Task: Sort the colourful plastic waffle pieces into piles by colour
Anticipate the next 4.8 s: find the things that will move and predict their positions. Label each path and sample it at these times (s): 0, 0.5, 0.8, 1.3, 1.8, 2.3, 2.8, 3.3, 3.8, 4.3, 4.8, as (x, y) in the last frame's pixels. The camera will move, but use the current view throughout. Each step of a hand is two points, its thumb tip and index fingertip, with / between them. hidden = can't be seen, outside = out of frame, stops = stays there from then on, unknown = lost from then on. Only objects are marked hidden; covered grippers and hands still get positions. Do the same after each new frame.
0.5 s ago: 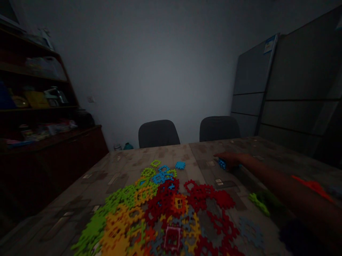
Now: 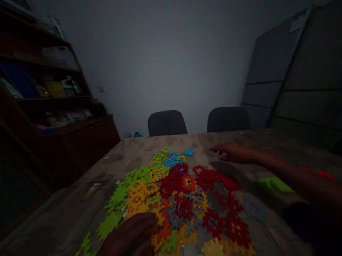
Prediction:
red square window piece: (213, 222) (210, 221) (207, 220) outside outside outside stops
red square waffle piece: (184, 208) (184, 208) (184, 208) (184, 208) (184, 208) (190, 235) outside outside outside outside outside
right hand: (220, 159)/(208, 152) (222, 233)/(211, 225) (214, 239)/(200, 213) outside/(199, 245) outside outside outside outside (230, 249)/(220, 246) (229, 251)/(219, 252) (231, 255)/outside

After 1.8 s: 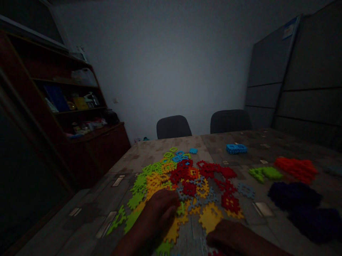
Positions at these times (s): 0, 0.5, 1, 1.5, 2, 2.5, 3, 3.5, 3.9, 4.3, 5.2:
red square window piece: (215, 253) outside outside outside outside outside outside outside outside outside outside
red square waffle piece: (190, 188) (194, 204) (200, 228) (200, 252) outside outside outside outside outside (209, 251) (205, 248)
left hand: (176, 204)/(179, 200) (192, 195)/(194, 193) (197, 229)/(205, 211) outside/(202, 233) outside/(220, 249) outside/(213, 244) outside outside/(217, 236) outside/(221, 240) outside/(212, 231) outside/(210, 227)
right hand: (218, 248)/(206, 247) (223, 229)/(210, 222) (222, 220)/(210, 220) (222, 218)/(215, 220) (223, 210)/(217, 212) (222, 213)/(217, 216) (223, 214)/(219, 220) (225, 209)/(225, 217) (229, 209)/(227, 214) (238, 193)/(228, 188) (233, 210)/(225, 200)

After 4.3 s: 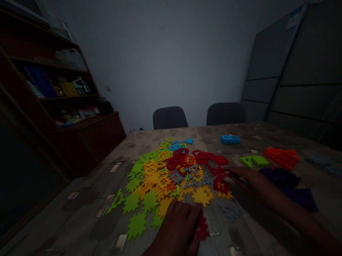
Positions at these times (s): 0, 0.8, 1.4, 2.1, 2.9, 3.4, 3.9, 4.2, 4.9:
red square waffle piece: (200, 224) (197, 222) (185, 201) hidden hidden hidden hidden hidden hidden
red square window piece: (221, 186) (220, 182) (215, 224) (213, 219) (212, 217) (197, 225) (198, 226) (201, 229) (202, 230)
left hand: (191, 245)/(204, 209) (192, 248)/(202, 205) (184, 210)/(184, 183) (197, 253)/(202, 207) (178, 200)/(184, 183) (178, 203)/(184, 185) (204, 249)/(202, 208) (201, 251)/(205, 213) (203, 232)/(202, 213)
right hand: (229, 177)/(220, 174) (223, 192)/(216, 184) (214, 218)/(208, 223) (226, 231)/(203, 197) (222, 230)/(199, 192) (205, 239)/(188, 202) (218, 189)/(206, 177) (234, 168)/(225, 159) (225, 181)/(215, 171)

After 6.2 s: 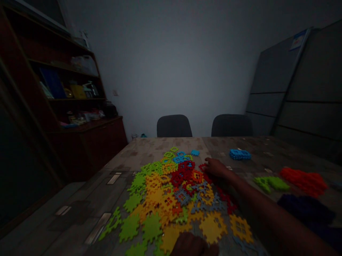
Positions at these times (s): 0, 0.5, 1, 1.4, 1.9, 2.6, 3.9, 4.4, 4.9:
red ring waffle piece: (203, 168) (203, 165) (213, 225) outside outside outside hidden outside outside
red ring waffle piece: hidden hidden hidden hidden hidden (179, 179) (177, 178) (216, 219) (220, 225)
right hand: (202, 167)/(203, 163) (200, 164)/(200, 156) (226, 236)/(199, 201) outside/(215, 221) outside/(212, 229) outside/(207, 245) (184, 186)/(182, 180) (215, 210)/(205, 191) (230, 240)/(203, 209)

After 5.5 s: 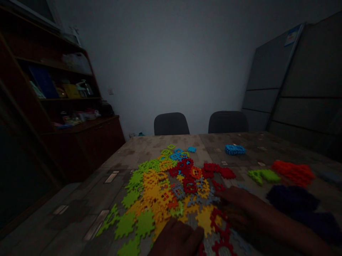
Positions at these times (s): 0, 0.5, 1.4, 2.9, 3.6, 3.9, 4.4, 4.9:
red ring waffle piece: (220, 221) (220, 225) (221, 236) (220, 249) stops
red open waffle piece: (190, 186) (190, 186) (190, 186) (190, 186) (188, 187) (188, 184) (212, 217) (220, 249)
left hand: outside/(200, 234) outside/(200, 233) (200, 255)/(200, 237) (202, 255)/(200, 237) unknown
right hand: (225, 217)/(212, 204) (232, 239)/(206, 208) (232, 236)/(206, 217) (226, 238)/(205, 212) (195, 195)/(176, 181) (194, 194)/(181, 174) (216, 226)/(199, 194) outside/(212, 219)

